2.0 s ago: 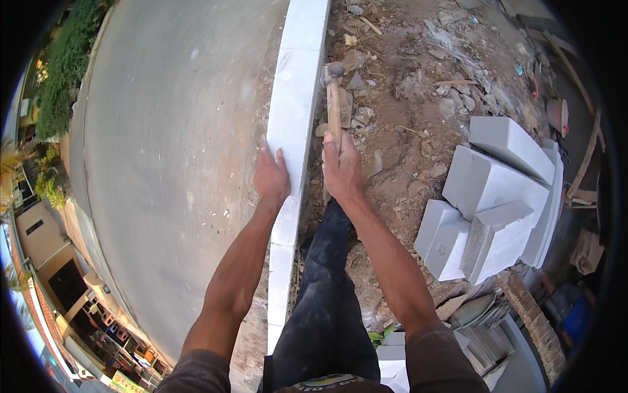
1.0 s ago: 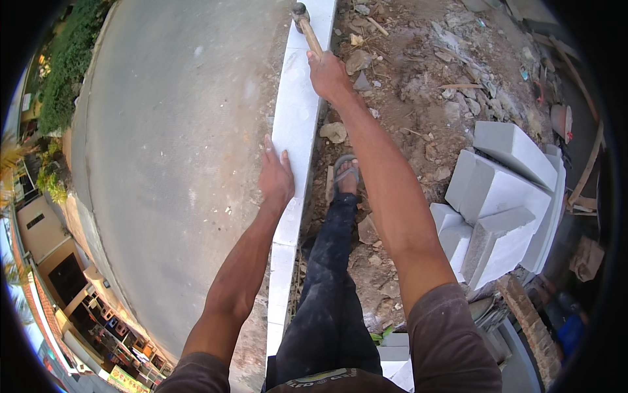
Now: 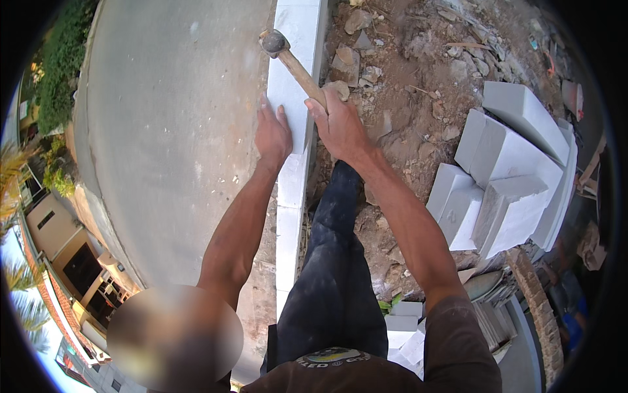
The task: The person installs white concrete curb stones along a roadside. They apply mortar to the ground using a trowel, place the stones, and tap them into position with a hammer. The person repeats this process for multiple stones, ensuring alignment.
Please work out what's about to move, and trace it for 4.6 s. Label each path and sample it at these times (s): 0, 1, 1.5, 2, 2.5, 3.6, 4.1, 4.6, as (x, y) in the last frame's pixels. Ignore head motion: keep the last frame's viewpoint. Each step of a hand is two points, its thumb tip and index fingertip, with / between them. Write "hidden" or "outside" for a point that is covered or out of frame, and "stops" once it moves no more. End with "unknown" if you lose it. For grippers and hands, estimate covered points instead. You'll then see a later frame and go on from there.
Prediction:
hammer with wooden handle: (297, 71) (302, 101) (401, 221) (408, 317) (433, 282) (576, 170) (524, 151) (519, 133)
left hand: (280, 107)/(261, 95) (281, 104)/(262, 91) (265, 116)/(243, 103) (242, 254)/(240, 247) (243, 176)/(246, 175) (235, 29)/(232, 38) unknown
right hand: (308, 102)/(320, 108) (308, 112)/(322, 119) (365, 216)/(374, 219) (382, 285)/(388, 287) (391, 249)/(396, 253) (496, 171)/(497, 173) (450, 137)/(465, 151) (409, 148)/(407, 152)

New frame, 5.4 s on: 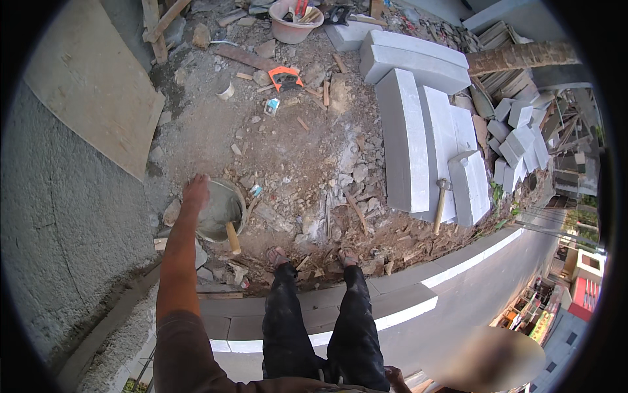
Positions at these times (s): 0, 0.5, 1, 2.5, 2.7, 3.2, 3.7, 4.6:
mortar bucket: (218, 209) (231, 201) (298, 231) (537, 179) (532, 175) (519, 171) (509, 172) (507, 173)
trowel with wooden handle: (230, 226) (248, 220) (335, 238) (545, 187) (538, 178) (523, 165) (510, 162) (509, 164)
left hand: (216, 187)/(213, 177) (236, 204)/(229, 210) (284, 208)/(281, 212) (546, 172)/(543, 175) (535, 170)/(532, 174) (520, 166)/(519, 173) (512, 167)/(510, 168) (510, 181)/(505, 182)
right hand: (390, 369)/(389, 368) (349, 365)/(346, 363) (364, 354)/(360, 352) (490, 301)/(486, 302) (511, 291)/(507, 292) (537, 243)/(534, 244) (543, 204)/(540, 206) (521, 165)/(517, 162)

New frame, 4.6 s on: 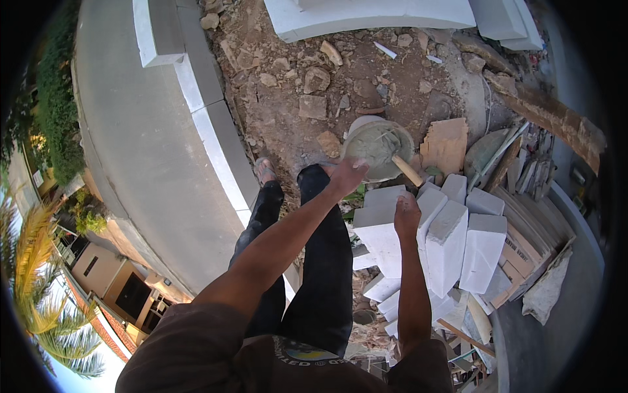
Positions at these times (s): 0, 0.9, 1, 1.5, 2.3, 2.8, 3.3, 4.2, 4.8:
trowel with wooden handle: (395, 158) (400, 163) (402, 169) (381, 160) (378, 169) (368, 156) (228, 97) (204, 98) (208, 96)
left hand: (364, 166)/(359, 160) (255, 238)/(255, 235) (254, 238)/(254, 236) (253, 229)/(252, 225) (251, 226)/(250, 221) (262, 226)/(258, 221) (267, 230)/(265, 225) stops
right hand: (399, 200)/(402, 190) (398, 183)/(411, 179) (400, 185)/(413, 182) (371, 171)/(379, 179) (363, 177)/(363, 180) (358, 170)/(364, 171) (234, 111)/(243, 110) (206, 110)/(211, 111) (209, 112)/(215, 112)

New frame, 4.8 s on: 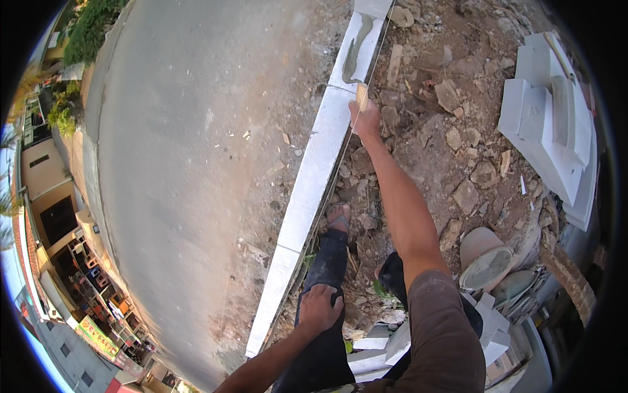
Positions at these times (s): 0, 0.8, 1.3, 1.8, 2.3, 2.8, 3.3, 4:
trowel with wooden handle: (361, 85) (424, 176) (476, 298) (476, 268) (484, 283) (451, 224) (354, 101) (331, 175)
left hand: (339, 300)/(333, 291) (337, 295)/(331, 287) (329, 292)/(325, 284) (333, 294)/(328, 287) (343, 302)/(337, 296) (350, 304)/(343, 297) (348, 307)/(343, 300) (346, 307)/(340, 300)
right hand: (345, 103)/(350, 110) (428, 200)/(435, 193) (467, 311)/(476, 306) (462, 269)/(462, 273) (472, 288)/(473, 290) (440, 243)/(448, 243) (344, 116)/(348, 122) (319, 187)/(321, 192)

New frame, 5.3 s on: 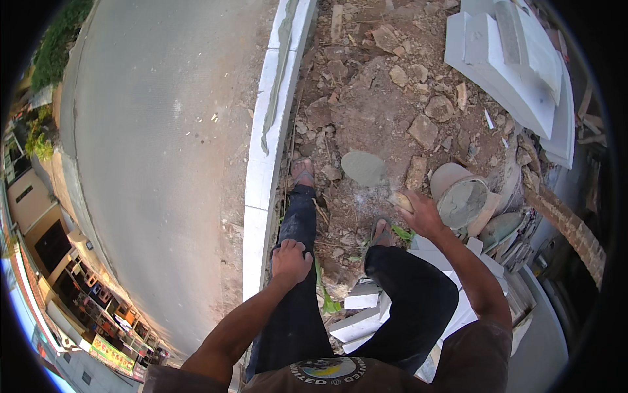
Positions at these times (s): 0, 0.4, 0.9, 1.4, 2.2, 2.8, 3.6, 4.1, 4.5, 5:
trowel with wooden handle: (388, 191) (464, 231) (445, 207) (456, 221) (317, 167) (257, 252) (270, 209) (272, 199) (323, 173) (470, 233)
left hand: (307, 255)/(302, 249) (303, 252)/(297, 246) (300, 252)/(295, 246) (304, 252)/(298, 247) (334, 250)/(326, 246) (341, 242)/(331, 237) (337, 243)/(330, 241) (334, 247)/(326, 243) (325, 249)/(317, 244) (309, 252)/(303, 245)
right hand: (398, 209)/(401, 194) (457, 247)/(466, 240) (431, 212)/(436, 214) (447, 224)/(442, 227) (336, 166)/(329, 156) (266, 243)/(262, 242) (282, 196)/(269, 200) (290, 190)/(273, 189) (339, 189)/(340, 176) (465, 251)/(475, 243)

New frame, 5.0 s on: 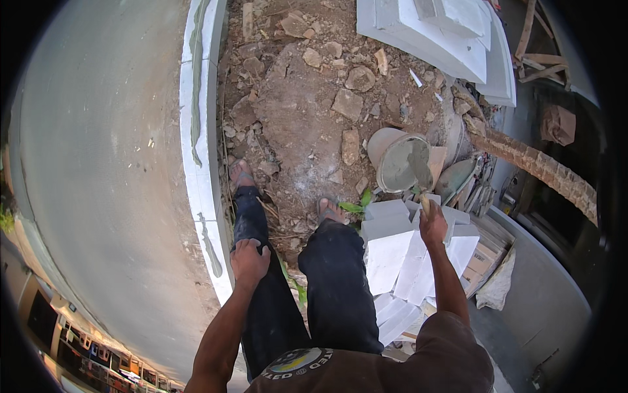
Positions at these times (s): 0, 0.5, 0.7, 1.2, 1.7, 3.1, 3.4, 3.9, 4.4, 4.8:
trowel with wooden handle: (422, 192) (388, 177) (393, 176) (435, 173) (298, 128) (209, 155) (210, 138) (214, 133) (214, 165) (216, 188)
left hand: (265, 248)/(258, 244) (261, 249)/(253, 244) (262, 249)/(254, 244) (269, 247)/(262, 244) (280, 243)/(270, 241) (284, 242)/(275, 239) (282, 243)/(274, 241) stops
right hand: (421, 209)/(430, 199) (380, 188)/(381, 188) (386, 183)/(383, 186) (430, 187)/(427, 189) (313, 139)/(314, 132) (219, 142)/(207, 146) (222, 121)/(207, 126) (225, 119)/(210, 123) (225, 152)/(211, 156) (228, 176)/(214, 177)

